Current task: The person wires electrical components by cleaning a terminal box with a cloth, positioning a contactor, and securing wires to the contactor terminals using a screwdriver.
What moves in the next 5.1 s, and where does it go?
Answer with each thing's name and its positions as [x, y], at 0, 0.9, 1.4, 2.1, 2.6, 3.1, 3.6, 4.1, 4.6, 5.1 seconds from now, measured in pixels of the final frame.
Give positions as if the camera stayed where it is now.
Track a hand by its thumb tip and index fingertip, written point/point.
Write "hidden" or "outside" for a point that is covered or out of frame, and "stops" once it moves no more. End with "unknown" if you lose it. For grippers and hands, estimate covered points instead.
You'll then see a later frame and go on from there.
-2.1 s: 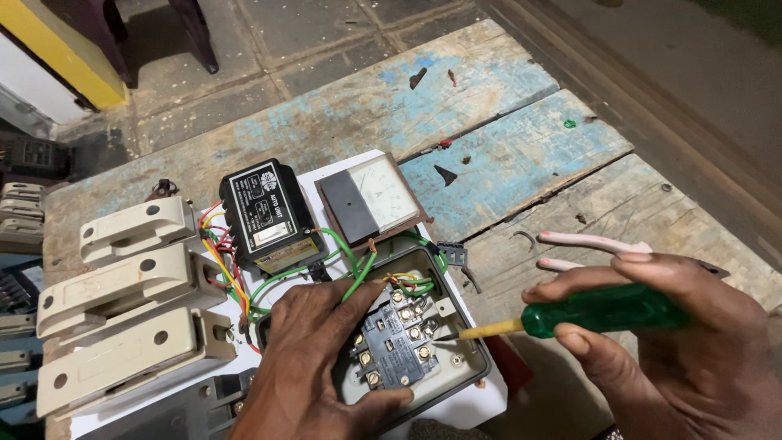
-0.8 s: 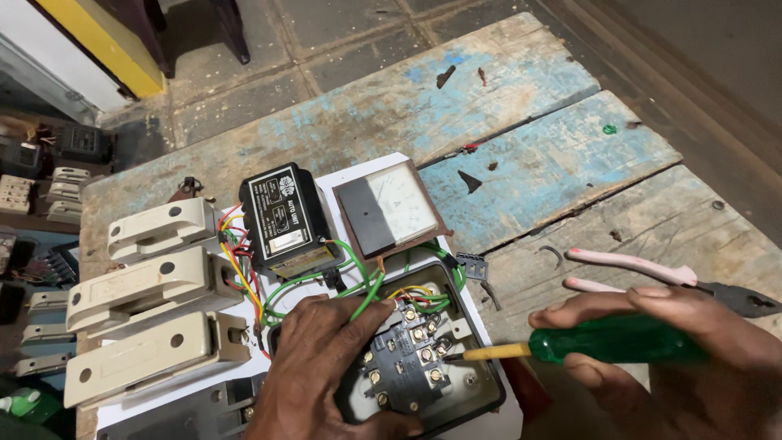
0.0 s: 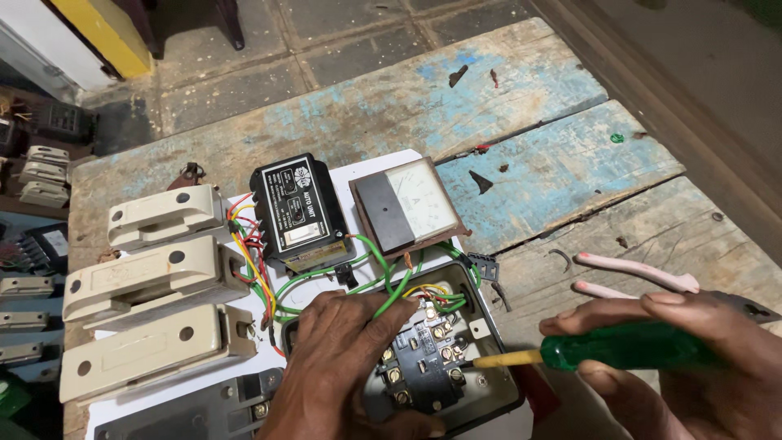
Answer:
green-handled screwdriver: [572, 352] [516, 380] [550, 360] [558, 352] [561, 348] [547, 350] [537, 342] [542, 363] [538, 363] [527, 366]
right hand: [593, 358]/[622, 296] [529, 392]/[524, 362] [536, 378]/[569, 324] [556, 370]/[610, 297] [568, 370]/[607, 294] [537, 378]/[596, 305] [547, 372]/[560, 280] [542, 390]/[592, 322] [529, 387]/[593, 348] [503, 387]/[539, 315]

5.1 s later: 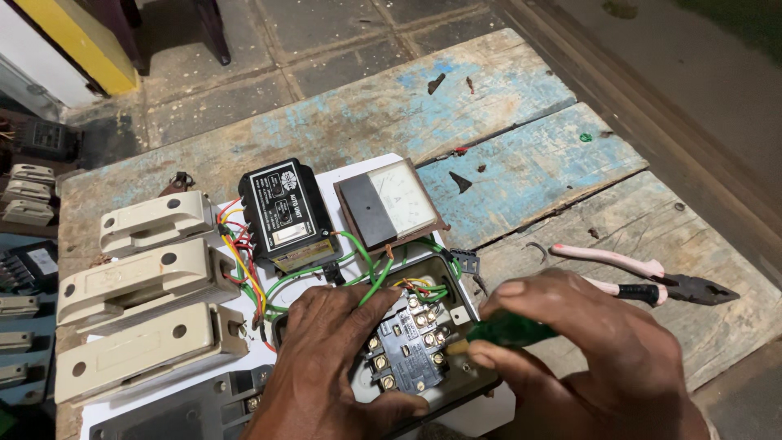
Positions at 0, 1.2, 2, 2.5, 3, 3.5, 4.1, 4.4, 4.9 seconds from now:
green-handled screwdriver: [491, 332] [511, 334] [672, 298] [474, 326] [457, 333] [438, 404] [551, 367] [662, 405] outside
white panel board with mounted electrical components: [266, 310] [266, 310] [266, 310] [265, 313] [263, 310] [241, 325] [219, 362] [223, 372] [223, 372]
left hand: [415, 417]/[394, 290] [419, 417]/[394, 288] [415, 397]/[385, 277] [355, 383]/[339, 315] outside/[148, 433] outside/[114, 438] outside outside outside
right hand: [472, 354]/[499, 285] [490, 360]/[531, 277] [687, 268]/[688, 228] [466, 353]/[452, 286] [470, 356]/[455, 271] [443, 430]/[439, 342] [508, 375]/[506, 348] [766, 337]/[724, 409] [700, 396]/outside

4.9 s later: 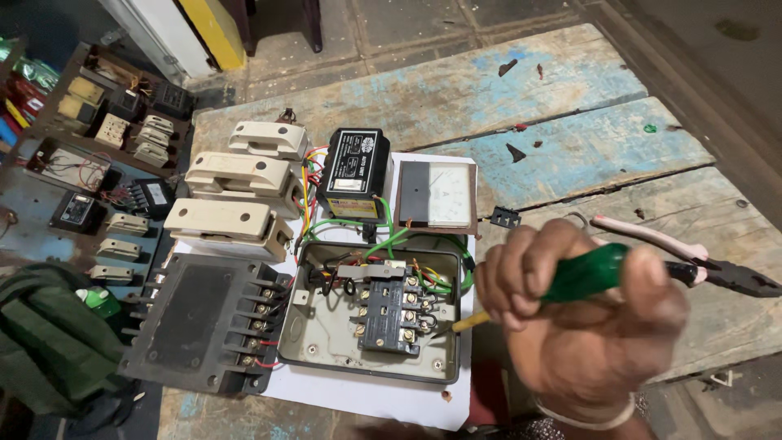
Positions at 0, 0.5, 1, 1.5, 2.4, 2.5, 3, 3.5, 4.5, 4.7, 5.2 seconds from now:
green-handled screwdriver: [538, 293] [488, 204] [527, 183] [488, 178] [478, 209] [477, 214] [451, 221] [465, 229] [473, 231] [464, 229] [462, 229]
left hand: [412, 422]/[397, 377] [393, 349]/[321, 269] [391, 363]/[343, 306] [391, 309]/[391, 255] [380, 298]/[397, 253] [380, 300]/[397, 253] [387, 305]/[396, 255] [401, 362]/[386, 247] [398, 362]/[383, 254] stops
right hand: [659, 252]/[540, 295] [458, 214]/[462, 200] [576, 117]/[517, 188] [572, 96]/[497, 180] [531, 162]/[485, 248] [526, 170]/[480, 254] [483, 186]/[434, 206] [442, 253]/[439, 181] [451, 247]/[471, 173] [464, 251]/[469, 169] [450, 251]/[461, 172]

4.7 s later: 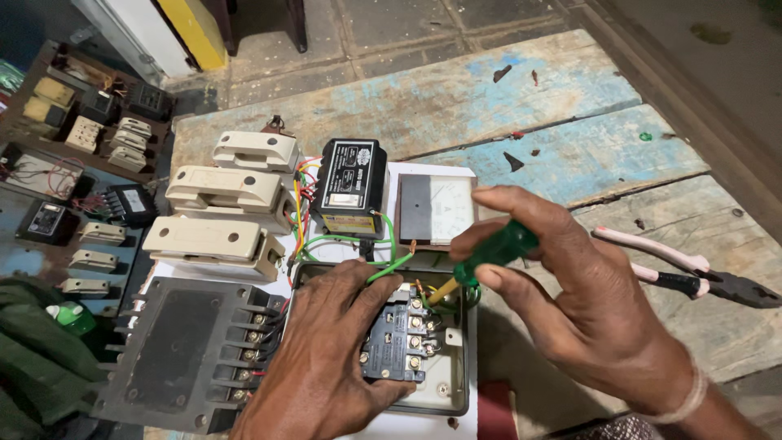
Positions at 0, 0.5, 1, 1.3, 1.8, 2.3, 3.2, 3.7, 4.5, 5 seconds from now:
green-handled screwdriver: [479, 260] [477, 262] [473, 263] [473, 262] [472, 257] [471, 264] [457, 251] [525, 250] [495, 264] [483, 269]
right hand: [479, 284]/[484, 197] [464, 284]/[478, 202] [470, 283]/[480, 202] [480, 282]/[481, 207] [455, 273]/[471, 198] [474, 275]/[476, 202] [437, 273]/[434, 193] [541, 251]/[550, 179] [474, 291]/[485, 207] [461, 300]/[463, 218]

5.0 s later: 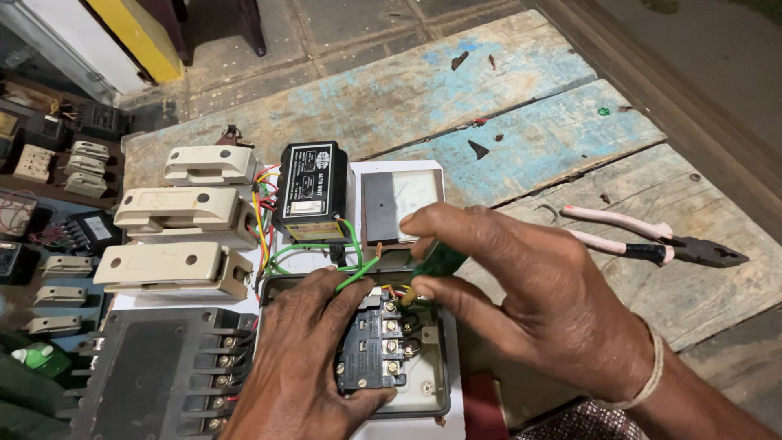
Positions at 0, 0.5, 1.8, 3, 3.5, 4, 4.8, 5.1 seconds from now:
green-handled screwdriver: [437, 265] [469, 254] [441, 270] [461, 257] [472, 259] [456, 264] [440, 267] [441, 262]
right hand: [421, 298]/[412, 217] [469, 268]/[472, 191] [442, 298]/[422, 215] [448, 277]/[469, 199] [471, 273]/[493, 197] [451, 289]/[450, 216] [446, 289]/[440, 209] [425, 283]/[443, 208]

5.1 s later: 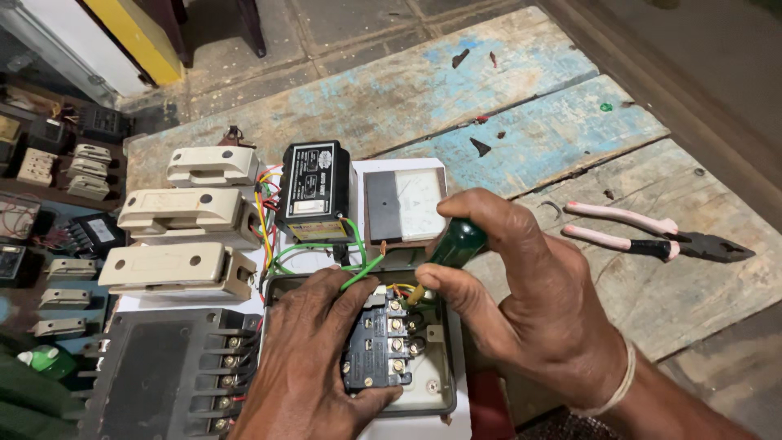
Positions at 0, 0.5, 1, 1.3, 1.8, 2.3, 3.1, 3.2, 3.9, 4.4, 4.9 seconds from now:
green-handled screwdriver: [444, 260] [440, 264] [446, 263] [438, 269] [417, 291] [596, 300] [452, 342] [442, 352] [557, 344] [515, 332] [494, 327]
right hand: [427, 282]/[445, 206] [416, 285]/[407, 209] [440, 271]/[442, 223] [446, 244]/[438, 269] [460, 209]/[459, 266] [761, 189]/[662, 292] [510, 273]/[467, 311] [489, 310]/[458, 323] [585, 343]/[624, 281] [534, 342]/[553, 288] [512, 332]/[526, 268]

